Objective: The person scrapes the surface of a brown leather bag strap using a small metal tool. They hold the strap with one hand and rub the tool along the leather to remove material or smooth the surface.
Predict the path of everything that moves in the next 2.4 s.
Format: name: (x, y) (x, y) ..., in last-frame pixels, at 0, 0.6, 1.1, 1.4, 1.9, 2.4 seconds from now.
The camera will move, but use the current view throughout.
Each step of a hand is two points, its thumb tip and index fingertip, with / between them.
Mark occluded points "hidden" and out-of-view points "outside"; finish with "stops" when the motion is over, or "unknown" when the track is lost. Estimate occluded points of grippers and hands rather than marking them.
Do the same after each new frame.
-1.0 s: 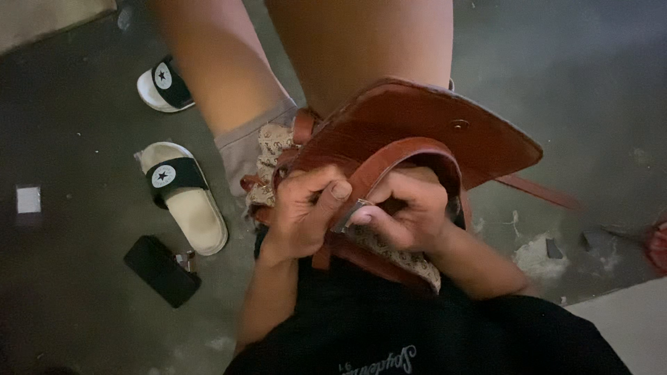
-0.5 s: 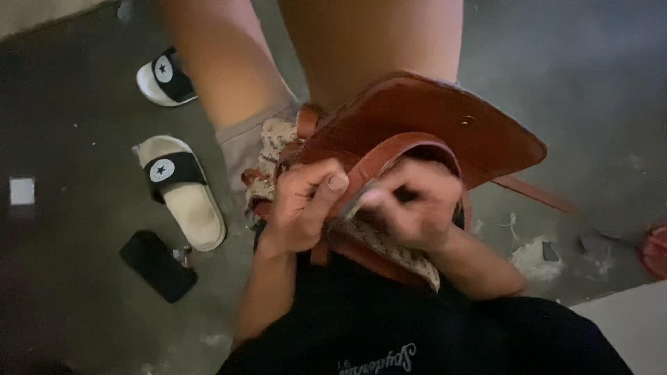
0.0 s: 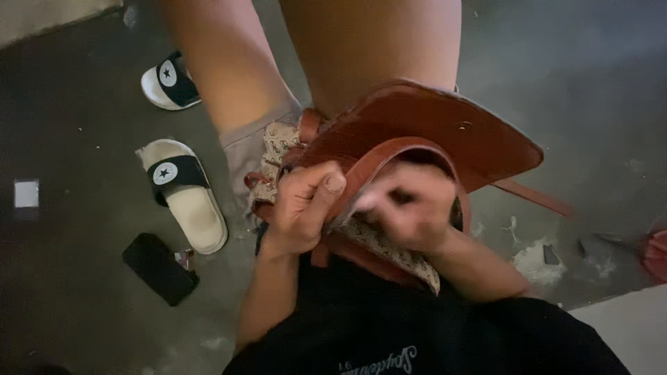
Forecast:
small metal scraping tool: (349, 210) (354, 204) (363, 235) (355, 242) hidden hidden
left hand: (338, 167)/(328, 210) (337, 165)/(330, 209) (338, 170)/(332, 212) (312, 174)/(310, 152) (176, 228)/(124, 254) (151, 254)/(147, 260)
right hand: (351, 197)/(360, 205) (366, 183)/(370, 195) (361, 230)/(375, 231) (352, 241)/(369, 237) (359, 237)/(363, 234) (365, 234)/(361, 228)

